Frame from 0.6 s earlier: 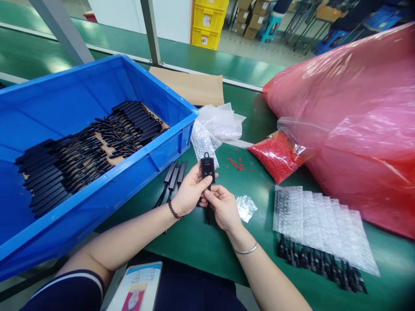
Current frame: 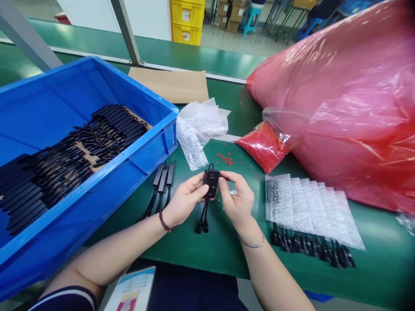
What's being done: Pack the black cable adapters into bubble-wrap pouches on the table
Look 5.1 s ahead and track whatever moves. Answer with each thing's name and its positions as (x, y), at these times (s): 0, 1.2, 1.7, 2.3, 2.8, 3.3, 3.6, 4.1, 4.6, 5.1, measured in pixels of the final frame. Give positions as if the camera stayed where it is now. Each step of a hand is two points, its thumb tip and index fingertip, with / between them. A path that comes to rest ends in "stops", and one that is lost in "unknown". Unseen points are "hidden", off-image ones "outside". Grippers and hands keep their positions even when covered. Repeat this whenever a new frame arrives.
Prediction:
clear protective film: hidden hidden hidden hidden hidden hidden hidden (221, 187) (220, 191) (241, 191)
right hand: (222, 182)/(221, 174) (222, 184)/(218, 179) (222, 186)/(219, 181) (221, 186)/(220, 176) (220, 186)/(219, 177) (221, 184)/(224, 175) (225, 183)/(225, 179) (228, 187)/(228, 187) (231, 187)/(232, 189) (257, 182)/(256, 183)

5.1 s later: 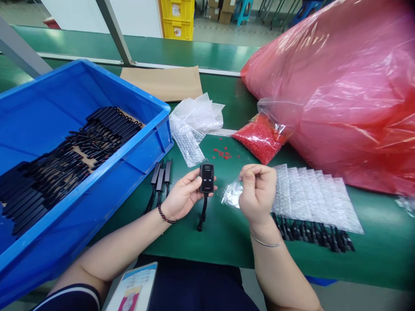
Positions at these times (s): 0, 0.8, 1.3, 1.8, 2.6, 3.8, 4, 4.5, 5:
black cable adapter: (207, 178) (204, 175) (189, 164) (195, 166) (200, 171) (249, 153) (230, 161) (201, 176) (187, 180)
bubble-wrap pouch: (190, 145) (190, 145) (190, 145) (204, 147) (183, 149) (195, 174) (169, 159) (165, 155) (161, 152)
clear protective film: (235, 183) (227, 192) hidden hidden hidden hidden hidden hidden hidden
left hand: (203, 177)/(208, 168) (200, 175)/(205, 166) (184, 166)/(188, 159) (190, 170)/(194, 162) (196, 179)/(192, 162) (201, 189)/(202, 178) (171, 160)/(172, 160) unknown
right hand: (250, 173)/(249, 174) (227, 199)/(229, 186) (203, 163)/(204, 159) (221, 155)/(219, 155) (190, 191)/(187, 182) (222, 176)/(226, 170) (223, 183)/(211, 180) (203, 197)/(200, 202) (194, 196)/(194, 207)

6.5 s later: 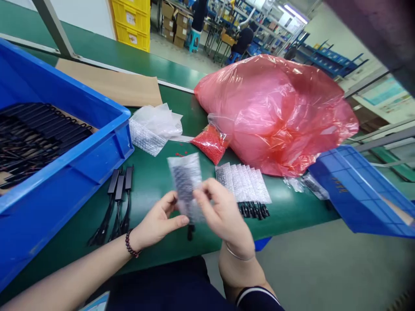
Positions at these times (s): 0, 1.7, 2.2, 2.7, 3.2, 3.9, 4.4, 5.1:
black cable adapter: (186, 188) (224, 185) stops
black cable adapter: (128, 178) (155, 165) (161, 167) (158, 168) (160, 170) (162, 170) (161, 171) (164, 179)
bubble-wrap pouch: (187, 186) (224, 182) stops
left hand: (189, 215)/(190, 198) (182, 228)/(192, 224) (154, 169)/(161, 165) (151, 168)/(160, 164) (152, 169)/(161, 164) (158, 172)/(157, 157) (153, 169)/(155, 158) (159, 172)/(166, 166)
right hand: (200, 193)/(202, 199) (155, 188)/(158, 188) (165, 193)/(164, 197) (160, 197)/(158, 197) (159, 198)/(157, 198) (159, 196)/(157, 196) (158, 196)/(157, 197) (176, 182)/(178, 178)

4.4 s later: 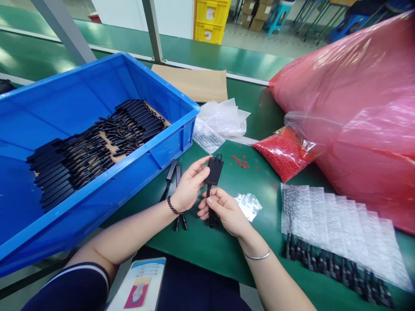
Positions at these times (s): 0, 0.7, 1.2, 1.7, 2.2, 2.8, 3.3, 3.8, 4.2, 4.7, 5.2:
black cable adapter: (214, 171) (217, 181) (223, 188) (224, 190) (226, 190) (226, 190) (227, 191) (226, 190) (225, 190) (218, 182) (219, 183)
clear protective film: hidden hidden hidden hidden hidden hidden hidden (233, 188) (230, 186) (266, 196) (245, 200)
left hand: (209, 168)/(211, 157) (214, 173)/(221, 168) (222, 185)/(224, 169) (224, 187)/(226, 171) (223, 188)/(227, 172) (223, 189)/(227, 172) (226, 192)/(230, 174) (224, 187)/(227, 172) (222, 186)/(225, 172) (218, 179)/(219, 166) (217, 180)/(220, 166)
right hand: (207, 198)/(205, 197) (229, 189)/(233, 185) (232, 189)/(230, 181) (234, 190)/(232, 185) (236, 192)/(234, 188) (235, 191)/(234, 186) (238, 191)/(245, 191) (239, 192)/(241, 188) (236, 192)/(234, 187) (281, 192)/(277, 186) (250, 202)/(249, 199)

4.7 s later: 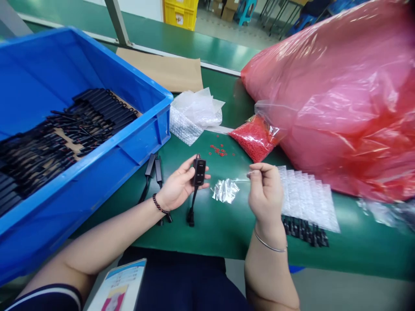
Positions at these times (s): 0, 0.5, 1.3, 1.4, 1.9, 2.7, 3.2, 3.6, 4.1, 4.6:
black cable adapter: (199, 172) (200, 173) (205, 178) (204, 175) (193, 159) (259, 154) (203, 168) (200, 165) (194, 168) (190, 162)
bubble-wrap pouch: (185, 128) (185, 128) (185, 128) (187, 129) (196, 143) (181, 138) (159, 142) (158, 142) (164, 143) (190, 159)
clear protective film: (242, 179) (226, 186) hidden hidden hidden hidden hidden hidden hidden hidden
left hand: (198, 169)/(199, 156) (197, 170)/(200, 156) (201, 177)/(206, 163) (198, 175)/(203, 162) (186, 157)/(193, 151) (184, 153)/(183, 148) (166, 146)/(165, 135) (165, 146)/(166, 135) (178, 150)/(178, 141) (206, 181)/(204, 178)
right hand: (254, 174)/(250, 169) (230, 187)/(229, 184) (197, 143)/(199, 132) (193, 138)/(197, 125) (219, 158)/(220, 155) (232, 172)/(228, 163) (207, 189)/(199, 186) (205, 186)/(198, 186) (201, 186)/(195, 189) (193, 190)/(192, 202)

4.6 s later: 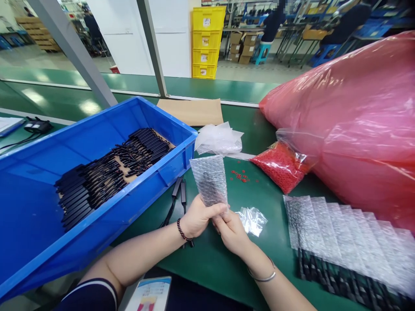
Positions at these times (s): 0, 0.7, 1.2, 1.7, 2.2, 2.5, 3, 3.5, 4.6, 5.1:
black cable adapter: (211, 186) (207, 184) (315, 223) (296, 224) (292, 221) stops
black cable adapter: (184, 192) (184, 192) (184, 192) (184, 192) (191, 185) (221, 176) (219, 185) (215, 189) (227, 203) (228, 203)
bubble-wrap pouch: (211, 183) (207, 183) (325, 232) (297, 221) (295, 218) stops
left hand: (226, 205)/(223, 202) (218, 200)/(222, 209) (248, 267)/(258, 254) (250, 298)/(262, 285) (241, 303)/(251, 300) (207, 192)/(207, 180) (212, 187)/(218, 181) (216, 189)/(212, 175) (230, 210)/(227, 186) (229, 212)/(228, 188)
right hand: (214, 213)/(213, 226) (234, 221)/(230, 213) (323, 223)/(329, 232) (280, 201)/(290, 198) (194, 203)/(198, 206) (223, 202)/(220, 201) (217, 206)/(212, 208) (212, 212)/(214, 217) (237, 204)/(233, 197) (238, 205)/(235, 200)

